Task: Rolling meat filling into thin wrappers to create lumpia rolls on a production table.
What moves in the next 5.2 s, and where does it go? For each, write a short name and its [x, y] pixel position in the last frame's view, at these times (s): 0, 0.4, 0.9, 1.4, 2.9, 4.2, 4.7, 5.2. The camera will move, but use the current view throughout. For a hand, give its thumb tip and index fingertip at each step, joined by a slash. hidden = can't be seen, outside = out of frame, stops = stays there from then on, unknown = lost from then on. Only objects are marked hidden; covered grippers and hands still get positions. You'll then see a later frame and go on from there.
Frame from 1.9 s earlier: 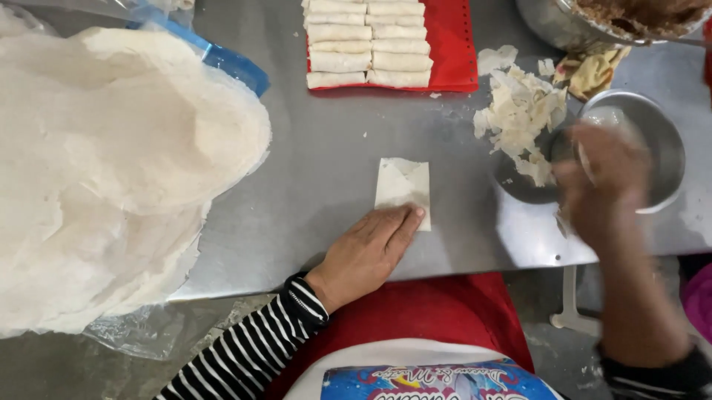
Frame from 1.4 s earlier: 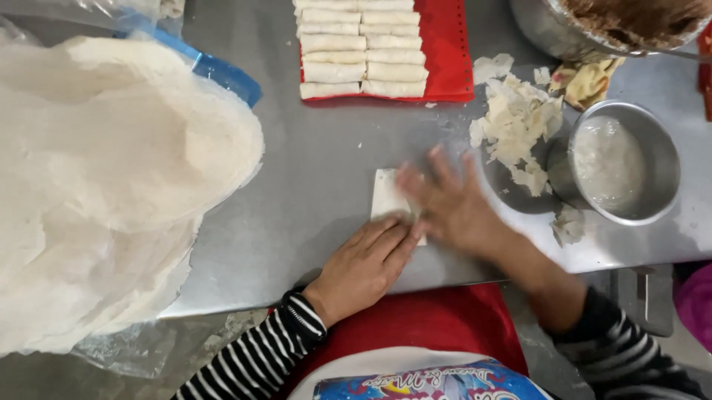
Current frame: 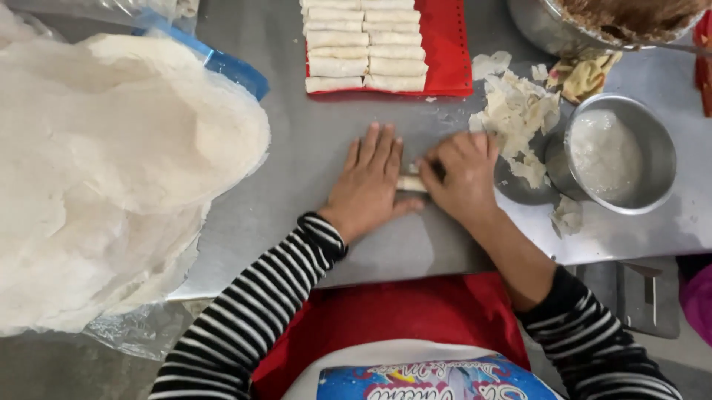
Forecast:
lumpia wrapper/roll: [408, 183] [405, 158] [410, 147] [409, 143] [412, 141] outside outside outside
left hand: [419, 209]/[401, 147] [407, 181]/[395, 128] [373, 127]/[383, 113] [329, 71]/[325, 46] outside outside outside outside
right hand: [421, 168]/[430, 166] [418, 143]/[427, 140] [427, 144]/[419, 132] [424, 146]/[419, 131] [426, 142]/[423, 123] outside outside outside

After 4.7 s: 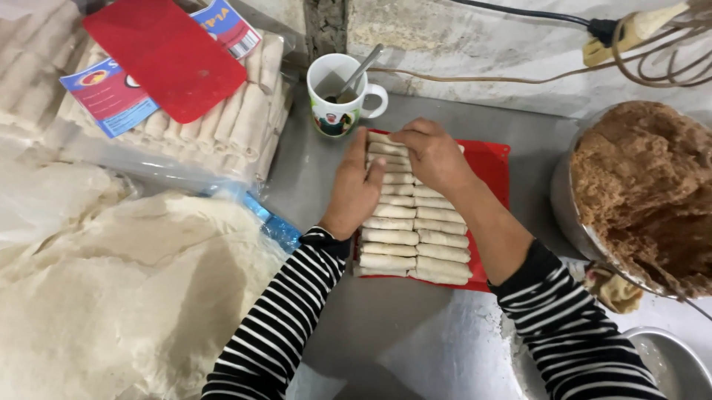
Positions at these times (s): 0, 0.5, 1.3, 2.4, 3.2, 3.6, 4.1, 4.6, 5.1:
left hand: [382, 160]/[362, 128] [359, 135]/[355, 125] [425, 168]/[411, 136] [422, 160]/[406, 115] [411, 276]/[407, 238] [362, 332]/[342, 301] [371, 335]/[349, 300] [414, 278]/[420, 240] [424, 276]/[414, 241]
right hand: [410, 142]/[392, 138] [425, 129]/[420, 119] [463, 165]/[461, 155] [488, 148]/[484, 140] [496, 243]/[500, 220] [438, 270]/[437, 252] [431, 270]/[432, 253] [425, 275]/[431, 249] [439, 248]/[437, 234]

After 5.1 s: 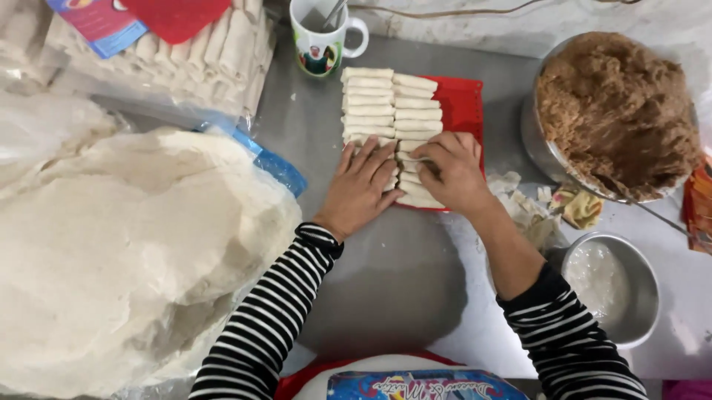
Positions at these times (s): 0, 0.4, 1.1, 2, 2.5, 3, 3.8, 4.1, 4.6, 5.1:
thin stack of round wrappers: hidden hidden hidden hidden hidden [232, 185] [414, 286] [407, 273] [404, 283] [405, 266]
left hand: [405, 195]/[395, 162] [403, 193]/[380, 129] [339, 163]/[301, 131] [355, 166]/[314, 133] [356, 164]/[316, 132] [282, 222]/[265, 207] [364, 279]/[368, 280] [376, 255]/[363, 231] [356, 304]/[356, 278] [357, 289]/[330, 251]
right hand: [418, 172]/[416, 158] [437, 162]/[434, 141] [421, 177]/[425, 151] [396, 161]/[406, 135] [393, 143]/[406, 114] [418, 266]/[429, 239] [445, 316]/[465, 273] [474, 283]/[454, 265] [445, 303]/[457, 283] [370, 289]/[371, 276]

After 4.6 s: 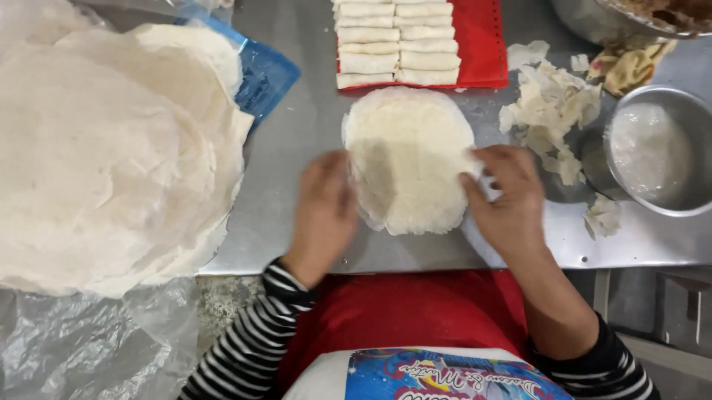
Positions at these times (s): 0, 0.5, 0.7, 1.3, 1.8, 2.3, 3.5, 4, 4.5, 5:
lumpia wrapper/roll: hidden hidden hidden [424, 163] [429, 193] [428, 187] [461, 152] [489, 126] [441, 169] [451, 140]
thin stack of round wrappers: [409, 161] [411, 149] [413, 149] [405, 171] [389, 183] [392, 195] [388, 178] [358, 128] [249, 133] [249, 133]
left hand: [357, 188]/[354, 158] [357, 174]/[326, 138] [343, 167]/[313, 134] [386, 168]/[385, 143] [362, 159]/[360, 130] [354, 190]/[371, 161] [370, 139]/[387, 116] [295, 112]/[302, 114] [425, 183]/[429, 108] [391, 153]/[416, 142]
right hand: [458, 179]/[470, 151] [375, 181]/[374, 165] [374, 166]/[367, 159] [405, 151]/[407, 135] [409, 170]/[408, 162] [426, 158]/[419, 141] [462, 140]/[453, 126] [505, 104]/[499, 107] [435, 181]/[442, 165] [505, 192]/[490, 193]

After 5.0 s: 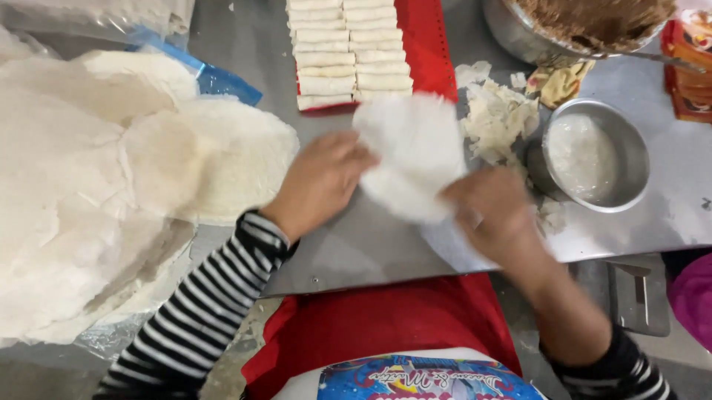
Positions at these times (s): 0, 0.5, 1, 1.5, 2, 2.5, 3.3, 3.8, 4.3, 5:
lumpia wrapper/roll: [409, 156] [391, 199] [391, 199] [391, 199] [391, 199] [391, 199] [391, 199] [395, 152] [390, 167] [393, 177]
metal fork: [629, 56] [629, 56] [629, 56] [632, 38] [635, 23] [444, 192] [444, 174] [534, 111] [625, 48] [625, 48]
left hand: [354, 171]/[377, 159] [372, 248]/[358, 243] [373, 254]/[364, 244] [368, 255]/[364, 233] [370, 255]/[364, 237] [399, 233]/[394, 198] [371, 259]/[370, 227] [360, 152]/[358, 140] [357, 188]/[359, 172] [338, 204]/[350, 191]
right hand: [461, 202]/[447, 203] [561, 147]/[555, 143] [372, 197]/[375, 142] [611, 65]/[613, 49] [677, 23]/[661, 30] [488, 189]/[461, 183] [506, 176]/[490, 175] [521, 118]/[511, 98] [423, 188]/[423, 179] [452, 197]/[452, 204]

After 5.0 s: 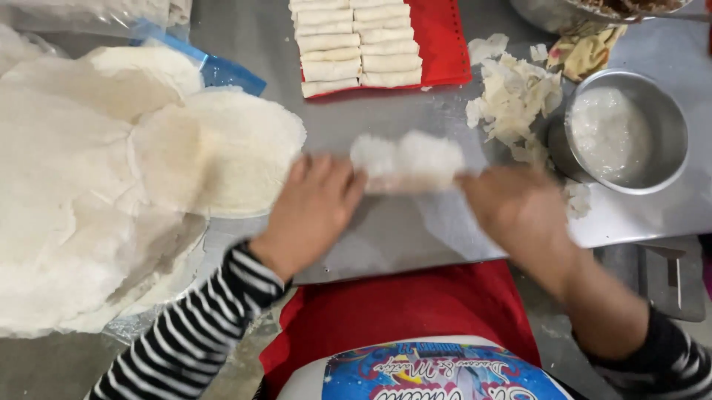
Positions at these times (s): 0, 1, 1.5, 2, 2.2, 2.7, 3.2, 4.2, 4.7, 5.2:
lumpia wrapper/roll: [407, 167] [394, 194] [398, 190] [402, 181] [403, 175] [404, 148] outside outside outside hidden
thin stack of round wrappers: [217, 153] [217, 153] [217, 153] [217, 153] [217, 153] [217, 153] [217, 153] [217, 153] [220, 133] [425, 96]
left hand: [351, 196]/[362, 182] [402, 243]/[411, 218] [406, 250]/[407, 210] [400, 202]/[391, 162] [394, 198]/[391, 171] [393, 151]/[399, 132] outside outside [286, 169]/[278, 154] [336, 82]/[346, 88]
right hand: [469, 186]/[469, 194] [389, 182]/[372, 132] [406, 236]/[404, 224] [415, 173]/[423, 170] [411, 181]/[416, 177] [416, 152]/[406, 138] outside outside unknown

